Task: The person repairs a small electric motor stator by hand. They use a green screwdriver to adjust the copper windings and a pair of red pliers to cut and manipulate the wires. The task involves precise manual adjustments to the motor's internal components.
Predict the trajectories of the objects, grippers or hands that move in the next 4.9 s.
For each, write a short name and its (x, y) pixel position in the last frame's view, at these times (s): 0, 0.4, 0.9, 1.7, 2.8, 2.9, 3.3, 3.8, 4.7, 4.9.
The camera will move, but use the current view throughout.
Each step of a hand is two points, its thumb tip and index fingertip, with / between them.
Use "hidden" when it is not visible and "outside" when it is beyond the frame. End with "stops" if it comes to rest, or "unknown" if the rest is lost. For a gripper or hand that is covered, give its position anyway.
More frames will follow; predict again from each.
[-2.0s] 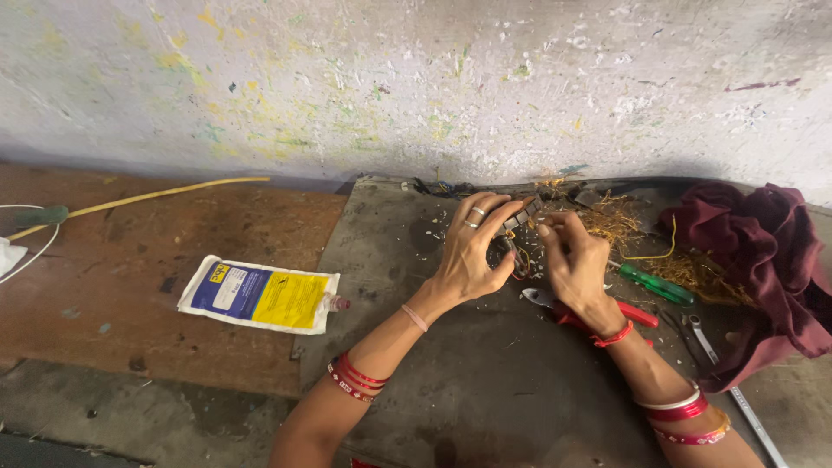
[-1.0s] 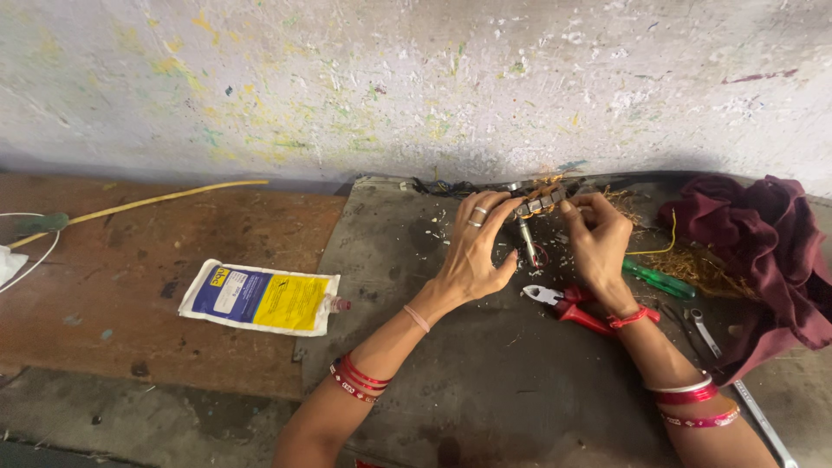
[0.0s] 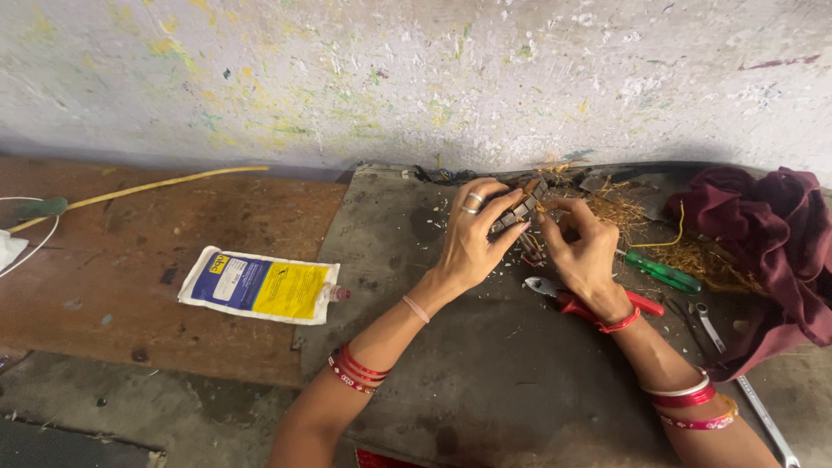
left hand: (524, 225)/(518, 191) (523, 225)/(519, 189) (526, 225)/(521, 189) (524, 225)/(520, 189) (528, 196)/(528, 186) (527, 195)/(525, 189) (528, 192)/(527, 189) (524, 185)/(522, 185) (525, 195)/(530, 186) (526, 200)/(529, 193)
right hand: (543, 215)/(549, 201) (539, 218)/(546, 214) (546, 213)/(551, 205) (556, 195)/(556, 195) (546, 204)/(555, 185) (547, 203)/(552, 183) (552, 204)/(552, 195) (545, 207)/(553, 185) (544, 203)/(545, 199) (535, 225)/(537, 222)

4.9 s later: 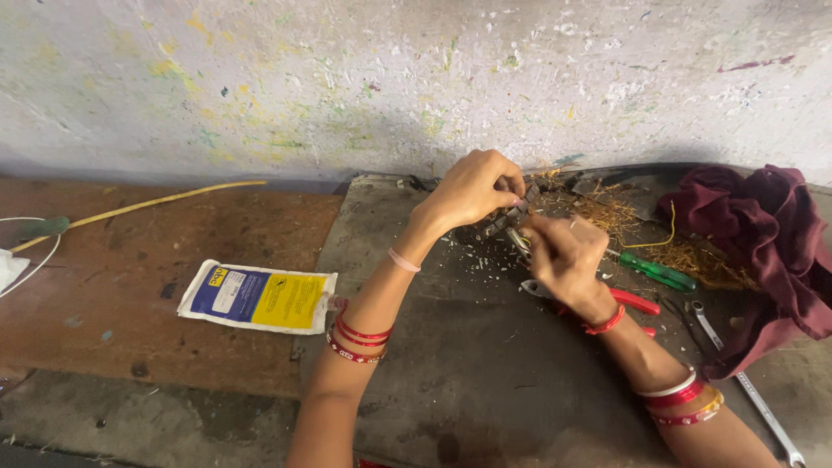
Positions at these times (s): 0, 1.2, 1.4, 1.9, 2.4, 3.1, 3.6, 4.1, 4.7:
left hand: (517, 202)/(521, 196) (514, 197)/(517, 190) (514, 195)/(516, 190) (516, 196)/(516, 191) (514, 199)/(514, 193) (505, 198)/(508, 196) (506, 209)/(502, 204) (508, 207)/(510, 200) (508, 202)/(512, 195)
right hand: (526, 226)/(528, 223) (560, 194)/(565, 174) (535, 200)/(537, 193) (542, 202)/(544, 201) (539, 202)/(541, 202) (542, 208)/(545, 205) (538, 216)/(542, 210) (533, 218)/(538, 202) (539, 217)/(542, 212)

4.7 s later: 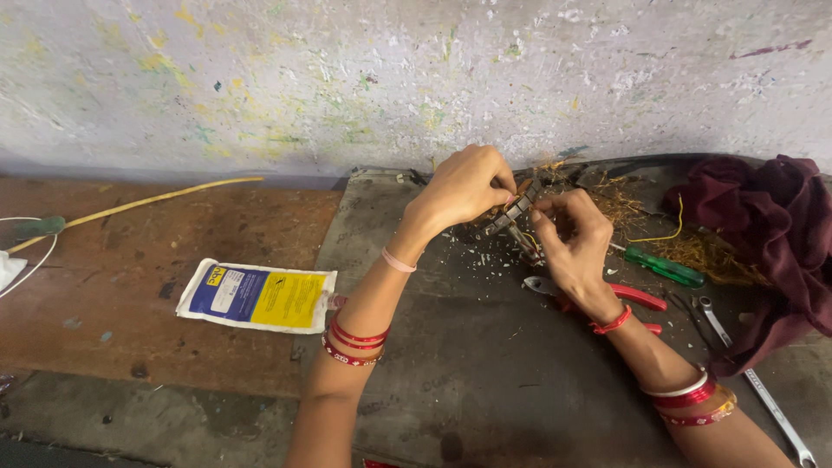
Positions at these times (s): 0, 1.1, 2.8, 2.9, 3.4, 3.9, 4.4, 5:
green-handled screwdriver: (654, 263) (654, 263) (650, 258) (652, 260) (674, 224) (702, 175) (666, 178) (618, 179)
left hand: (508, 198)/(511, 190) (507, 201)/(510, 197) outside unknown
right hand: (539, 214)/(542, 208) (598, 203)/(606, 194) (650, 275)/(646, 245) (650, 278)/(647, 247) (689, 241)/(696, 197) (735, 192)/(758, 171) (678, 160)/(706, 131) (601, 184)/(615, 177)

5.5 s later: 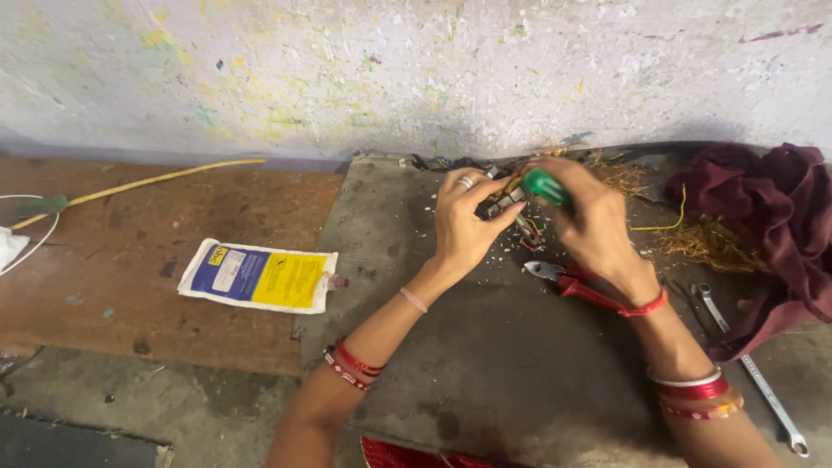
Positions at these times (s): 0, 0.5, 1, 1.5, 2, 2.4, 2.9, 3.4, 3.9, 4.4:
motor stator with copper windings: (504, 192) (499, 190) (499, 189) (505, 188) (511, 177) (500, 162) (483, 168) (453, 163) (455, 168) (512, 168)
green-handled screwdriver: (546, 190) (553, 188) (557, 189) (558, 192) (572, 187) (599, 183) (688, 190) (659, 190) (647, 193) (669, 179)
left hand: (518, 204)/(506, 181) (485, 189)/(458, 160) (500, 231)/(482, 162) (491, 234)/(505, 144) (513, 223)/(506, 135) (513, 215)/(491, 124) (506, 205)/(497, 148) (463, 213)/(457, 118) (463, 215)/(454, 131) (523, 222)/(502, 126)
right hand: (545, 198)/(539, 167) (537, 197)/(544, 158) (527, 214)/(542, 158) (532, 213)/(545, 157) (555, 198)/(555, 150) (583, 180)/(583, 151) (693, 161)/(652, 180) (641, 161)/(609, 185) (627, 164)/(605, 190) (643, 156)/(661, 137)

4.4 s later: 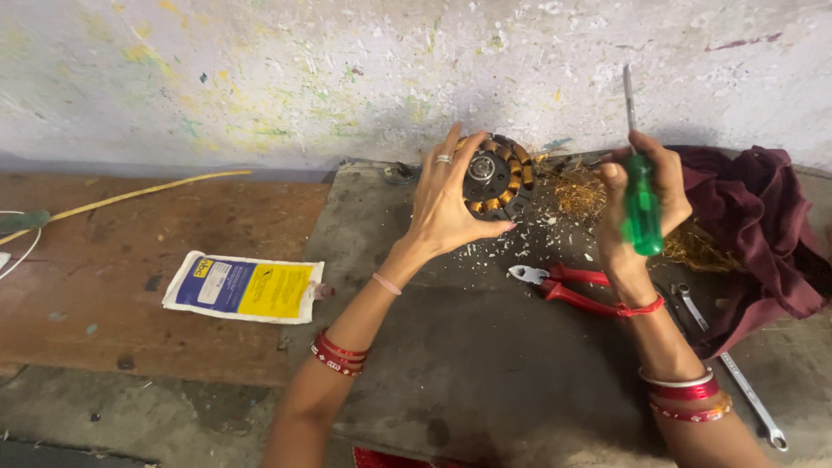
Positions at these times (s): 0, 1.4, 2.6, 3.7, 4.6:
green-handled screwdriver: (638, 182) (608, 195) (599, 177) (622, 191) (602, 197)
left hand: (503, 227)/(479, 134) (506, 231)/(492, 155) stops
right hand: (613, 161)/(629, 142) (582, 188)/(573, 177) (590, 182)/(580, 174) (594, 181)/(584, 167) (589, 201)/(583, 182)

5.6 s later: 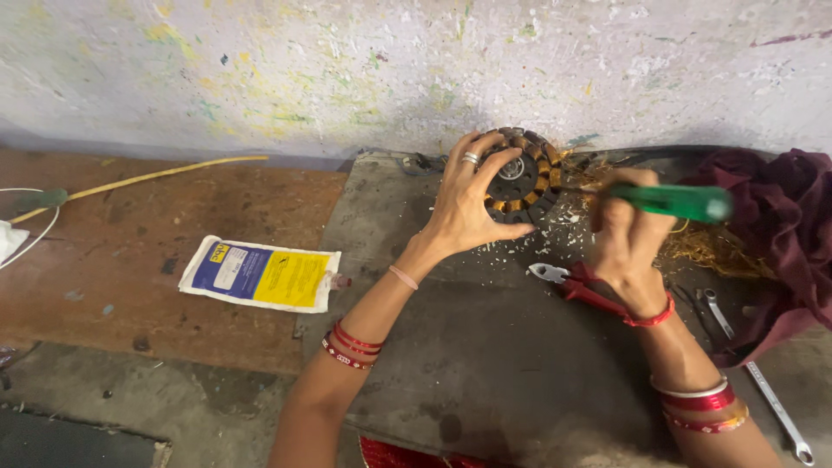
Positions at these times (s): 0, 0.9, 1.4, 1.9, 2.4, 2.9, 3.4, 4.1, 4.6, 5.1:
green-handled screwdriver: (637, 196) (658, 207) (621, 196) (654, 204) (657, 207) (629, 190) (650, 215) (641, 196) (646, 199) (674, 211)
right hand: (618, 199)/(605, 187) (628, 199)/(613, 182) (598, 205)/(599, 182) (626, 190)/(619, 173) (621, 203)/(616, 182) (609, 201)/(607, 181) (626, 207)/(617, 186) (624, 200)/(613, 188) (634, 203)/(622, 185) (646, 198)/(633, 181)

